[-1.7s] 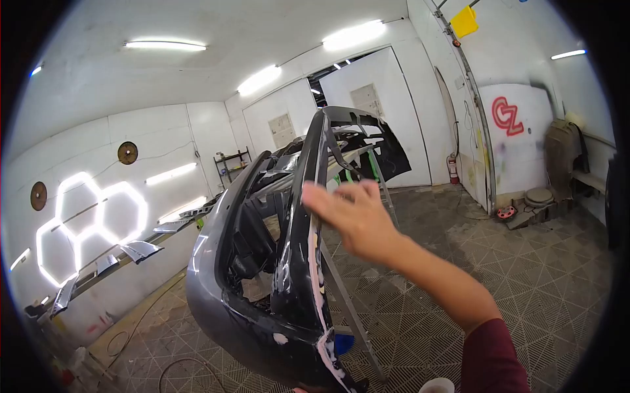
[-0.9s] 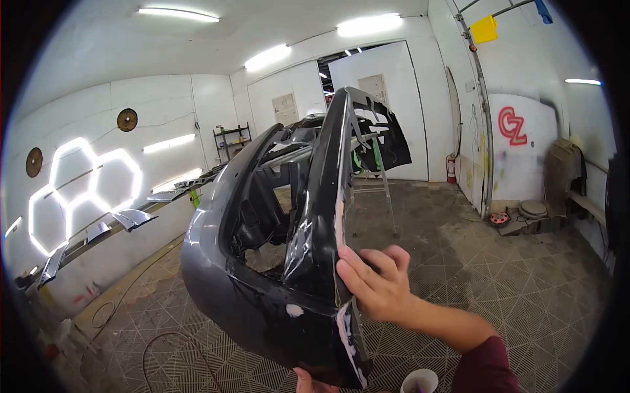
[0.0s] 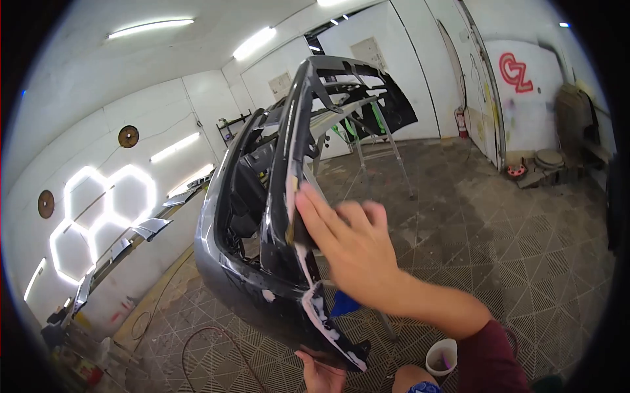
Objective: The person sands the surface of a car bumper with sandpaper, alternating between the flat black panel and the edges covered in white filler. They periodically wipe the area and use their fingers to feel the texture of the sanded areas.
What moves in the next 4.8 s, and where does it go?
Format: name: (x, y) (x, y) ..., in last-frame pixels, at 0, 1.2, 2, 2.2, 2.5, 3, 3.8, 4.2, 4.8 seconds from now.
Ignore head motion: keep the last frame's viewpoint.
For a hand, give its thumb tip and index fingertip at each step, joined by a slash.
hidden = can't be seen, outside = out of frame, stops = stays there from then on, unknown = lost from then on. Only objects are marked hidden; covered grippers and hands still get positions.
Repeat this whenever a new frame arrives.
folded dark sandpaper: (300, 226) (299, 250) (342, 265) (314, 266) (292, 159) (326, 336) (311, 328) (318, 317) (293, 320)
right hand: (332, 246)/(308, 200) (330, 275)/(304, 233) (351, 269)/(327, 230) (328, 259)/(296, 226) (318, 182)/(284, 144) (343, 330)/(318, 312) (330, 330)/(304, 307) (344, 312)/(292, 294) (315, 324)/(283, 305)

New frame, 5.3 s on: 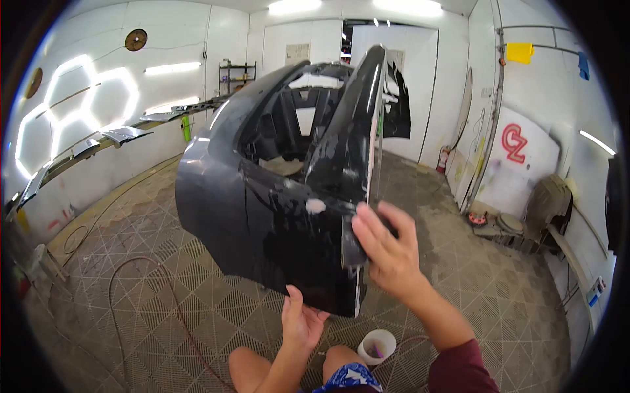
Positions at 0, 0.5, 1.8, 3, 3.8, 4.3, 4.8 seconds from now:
folded dark sandpaper: (354, 243) (353, 330) (360, 306) (360, 309) (352, 299) (385, 291) (400, 241)
right hand: (368, 248)/(354, 226) (360, 333)/(353, 323) (347, 312)/(354, 288) (350, 316)/(354, 295) (353, 312)/(358, 288) (369, 303)/(388, 276) (380, 253)/(395, 224)

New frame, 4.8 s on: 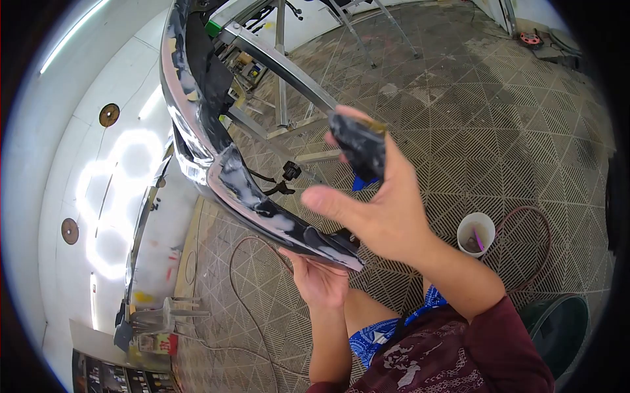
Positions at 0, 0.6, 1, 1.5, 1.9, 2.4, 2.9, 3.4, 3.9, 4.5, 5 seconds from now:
folded dark sandpaper: (358, 145) (358, 182) (383, 191) (299, 142) (313, 116) (310, 159) (342, 189) (317, 202) (294, 187) (281, 186) (325, 205)
right hand: (306, 201)/(342, 115) (325, 247)/(342, 156) (353, 259)/(366, 164) (255, 218)/(283, 119) (256, 177)/(293, 100) (280, 219)/(295, 140) (323, 213)/(321, 210) (288, 233)/(301, 211) (260, 211)/(286, 193) (254, 218)/(279, 193) (285, 223)/(310, 204)

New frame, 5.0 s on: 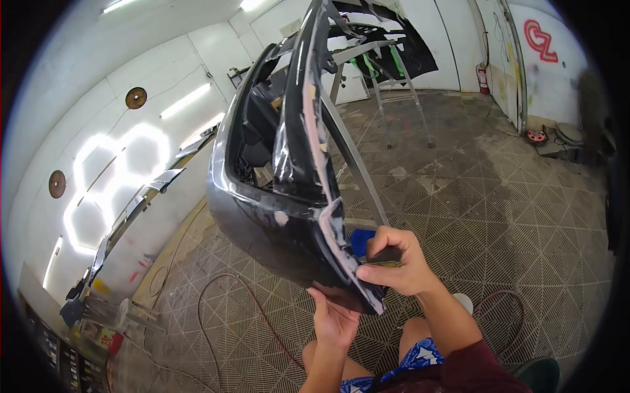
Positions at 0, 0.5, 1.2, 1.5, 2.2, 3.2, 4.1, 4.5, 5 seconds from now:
folded dark sandpaper: (383, 258) (374, 246) (381, 250) (386, 247) (373, 224) (376, 253) (358, 204) (357, 229) (338, 196)
right hand: (351, 266)/(370, 256) (344, 257)/(365, 247) (346, 261)/(364, 249) (363, 256)/(376, 245) (350, 243)/(366, 212) (350, 259)/(363, 249) (327, 213)/(348, 208) (323, 223)/(349, 220) (312, 198)/(334, 197)

